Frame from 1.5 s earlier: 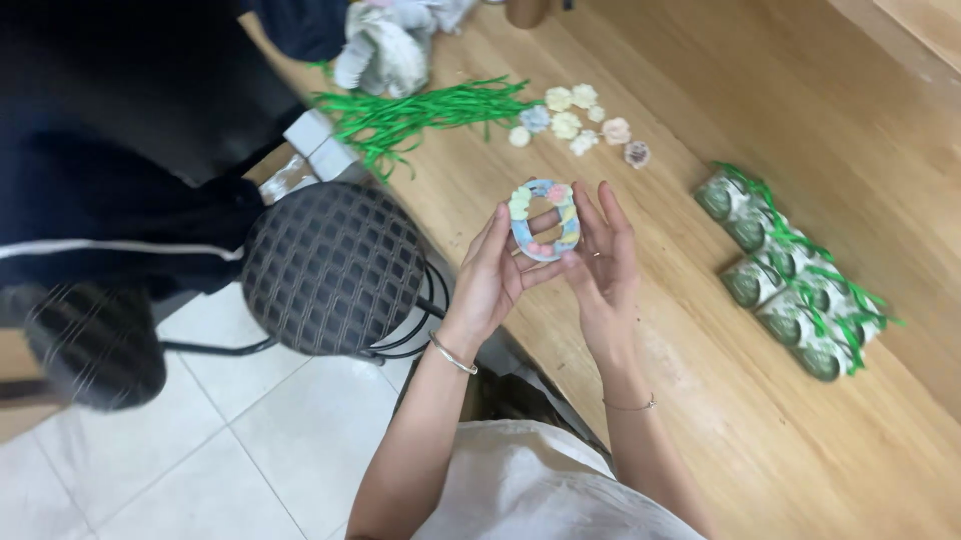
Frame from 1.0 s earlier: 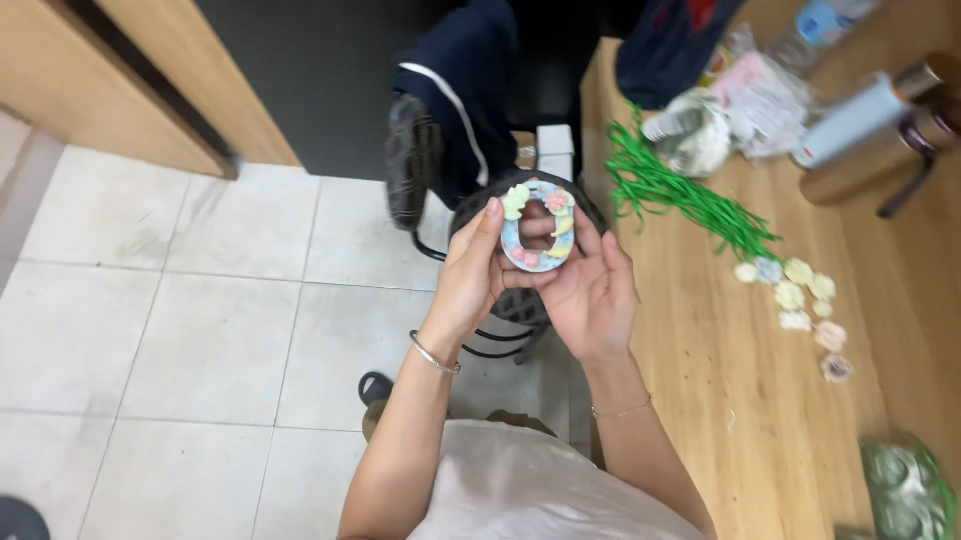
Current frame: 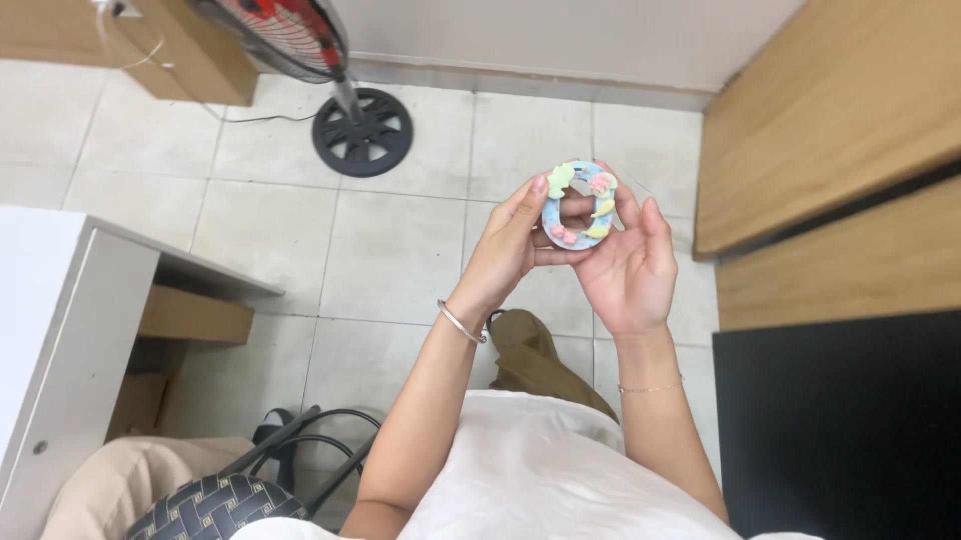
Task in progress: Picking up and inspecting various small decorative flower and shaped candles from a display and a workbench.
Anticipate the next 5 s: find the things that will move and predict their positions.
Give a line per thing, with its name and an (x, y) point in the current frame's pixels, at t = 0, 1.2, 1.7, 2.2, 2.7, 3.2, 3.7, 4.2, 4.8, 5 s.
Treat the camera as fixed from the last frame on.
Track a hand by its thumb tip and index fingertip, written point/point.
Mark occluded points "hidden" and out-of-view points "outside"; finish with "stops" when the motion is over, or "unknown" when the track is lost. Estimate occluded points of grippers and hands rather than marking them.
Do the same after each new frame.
pastel floral ring candle: (580, 204) outside outside outside outside outside outside outside outside outside
left hand: (535, 177)/(577, 171) outside outside outside outside outside outside outside outside outside
right hand: (653, 196)/(598, 163) outside outside outside outside outside outside outside outside outside

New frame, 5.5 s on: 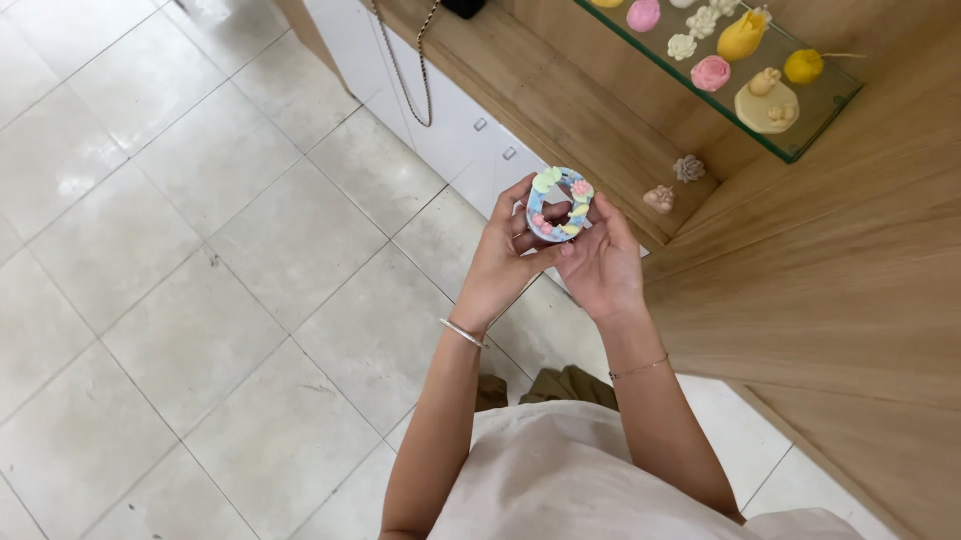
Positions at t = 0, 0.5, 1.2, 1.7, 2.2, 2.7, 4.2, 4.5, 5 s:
pastel floral ring candle: (559, 204) (601, 152) (636, 160) (640, 155) (637, 159) (642, 138) hidden hidden hidden
left hand: (569, 249)/(539, 176) (598, 191)/(589, 146) (637, 187)/(634, 159) (642, 177)/(641, 152) (638, 180)/(636, 155) (616, 205)/(624, 198) outside outside outside
right hand: (605, 197)/(573, 190) (636, 181)/(616, 174) (643, 216)/(633, 217) (640, 215)/(626, 212) (639, 213)/(625, 208) (674, 216)/(662, 208) outside outside outside

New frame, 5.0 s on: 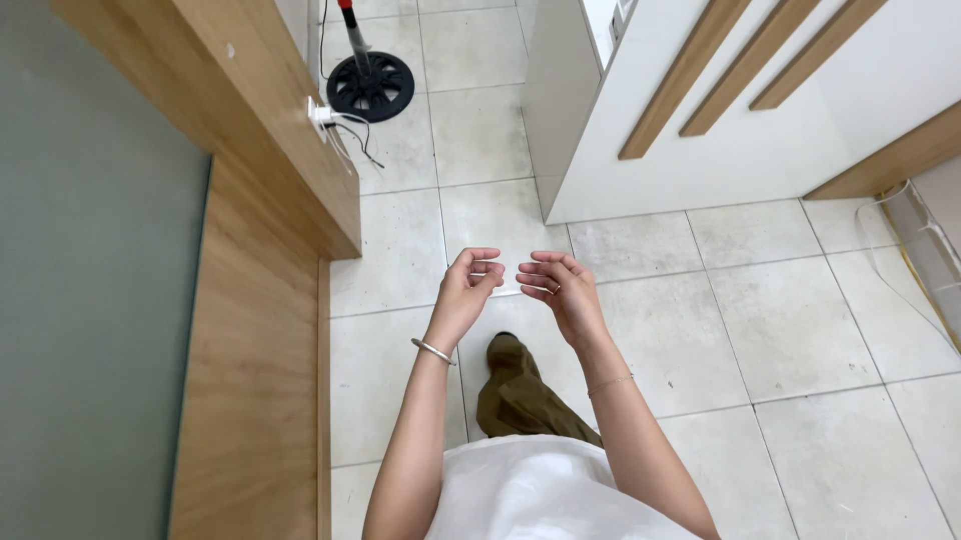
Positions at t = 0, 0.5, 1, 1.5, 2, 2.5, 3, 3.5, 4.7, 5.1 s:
left hand: (498, 268)/(496, 253) (494, 72)/(492, 65) outside outside outside outside outside outside outside outside
right hand: (548, 263)/(534, 257) (535, 61)/(525, 61) outside outside outside outside outside outside outside outside

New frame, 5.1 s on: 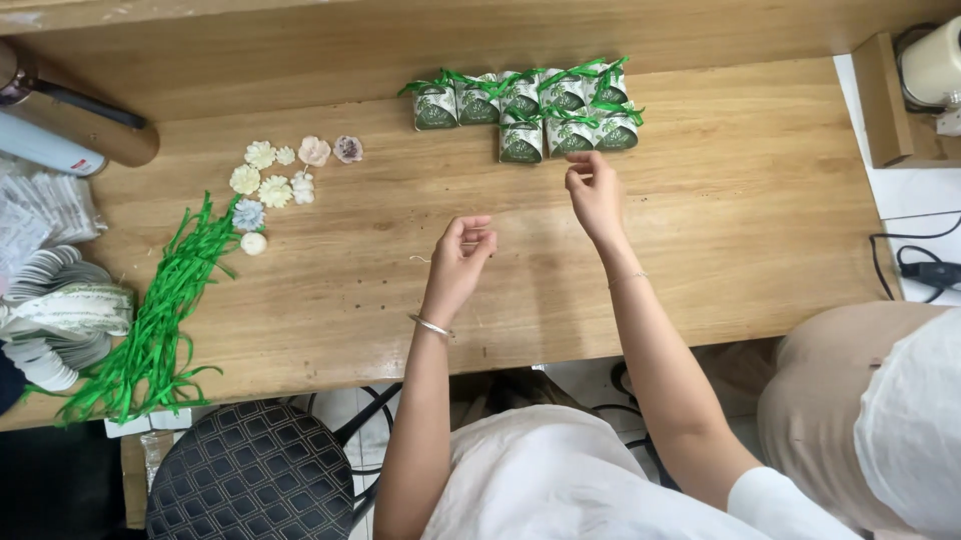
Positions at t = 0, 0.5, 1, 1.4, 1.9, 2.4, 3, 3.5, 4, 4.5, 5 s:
green gift box with ribbon: (521, 139) (521, 139) (513, 160) (497, 177) (490, 157) (503, 145) (501, 227) (531, 160) (513, 154) stops
small round white flower candle: (254, 243) (254, 243) (254, 243) (254, 243) (254, 243) (254, 243) (254, 243) (254, 243) (257, 248) (396, 197) (445, 179)
left hand: (493, 239)/(487, 223) (454, 235)/(449, 221) (482, 207)/(452, 166) (503, 193)/(477, 130) (483, 168)/(464, 138) (461, 158)/(460, 129) (490, 246)/(472, 185) (346, 254)/(315, 229) (271, 246)/(242, 243) (410, 206)/(380, 183) (457, 202)/(423, 157)
right hand: (569, 171)/(567, 158) (539, 131)/(532, 109) (529, 147)/(535, 140) (523, 143)/(523, 128) (514, 176)/(514, 123) (564, 158)/(521, 139) (509, 230)/(504, 192) (527, 170)/(527, 134) (484, 200)/(477, 166) (429, 189)/(418, 177) (485, 174)/(453, 150)

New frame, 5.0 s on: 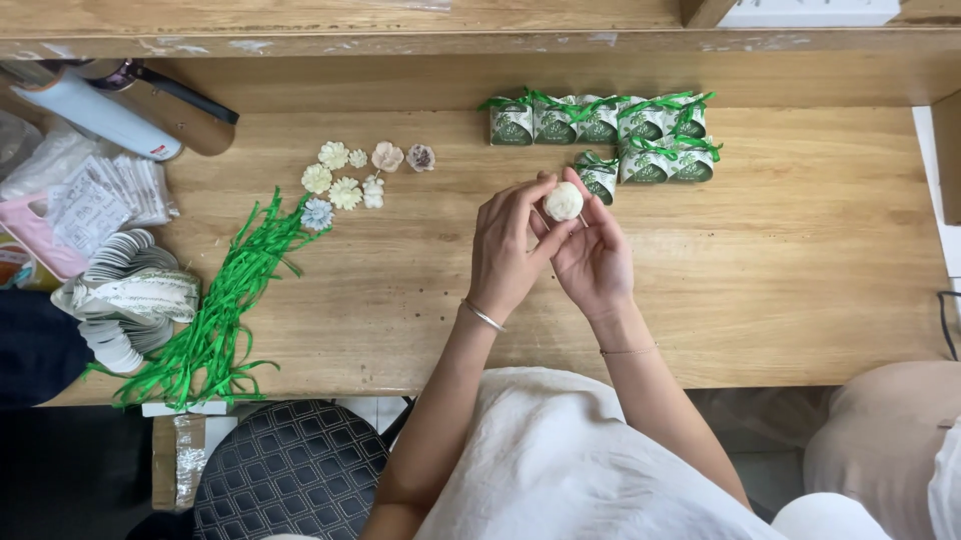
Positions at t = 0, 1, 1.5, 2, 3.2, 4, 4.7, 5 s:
small round white flower candle: (563, 201) (518, 218) (504, 285) outside outside outside outside outside
left hand: (574, 224)/(549, 178) (479, 213)/(525, 206) (519, 302)/(479, 276) outside outside outside outside outside
right hand: (598, 199)/(566, 171) (562, 239)/(544, 210) (521, 265)/(481, 247) (323, 505)/outside outside outside outside outside

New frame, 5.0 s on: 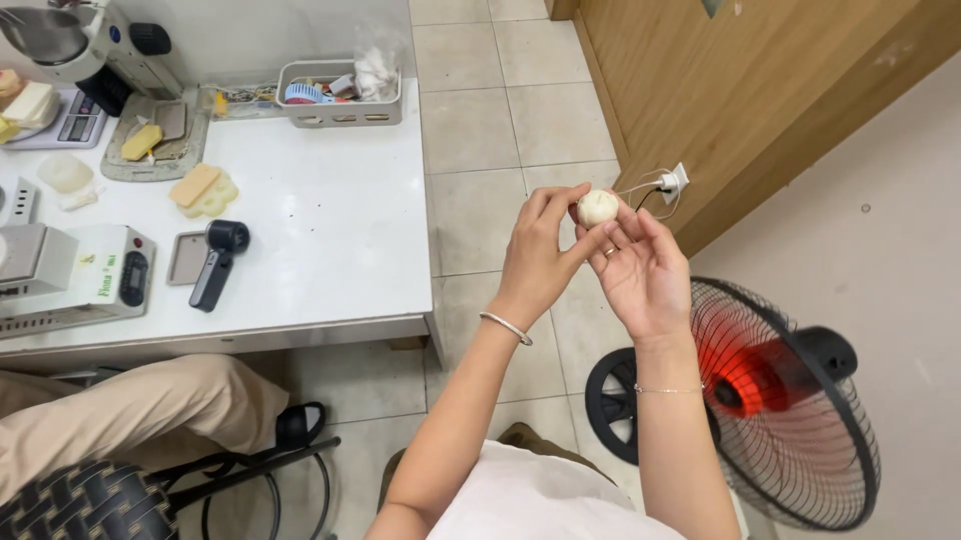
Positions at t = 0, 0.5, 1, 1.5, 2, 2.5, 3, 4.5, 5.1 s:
small round white flower candle: (598, 208) (604, 51) outside outside outside outside outside outside outside
left hand: (604, 233)/(585, 191) (614, 56)/(593, 40) outside outside outside outside outside outside outside
right hand: (646, 215)/(604, 197) (641, 51)/(607, 46) outside outside outside outside outside outside outside

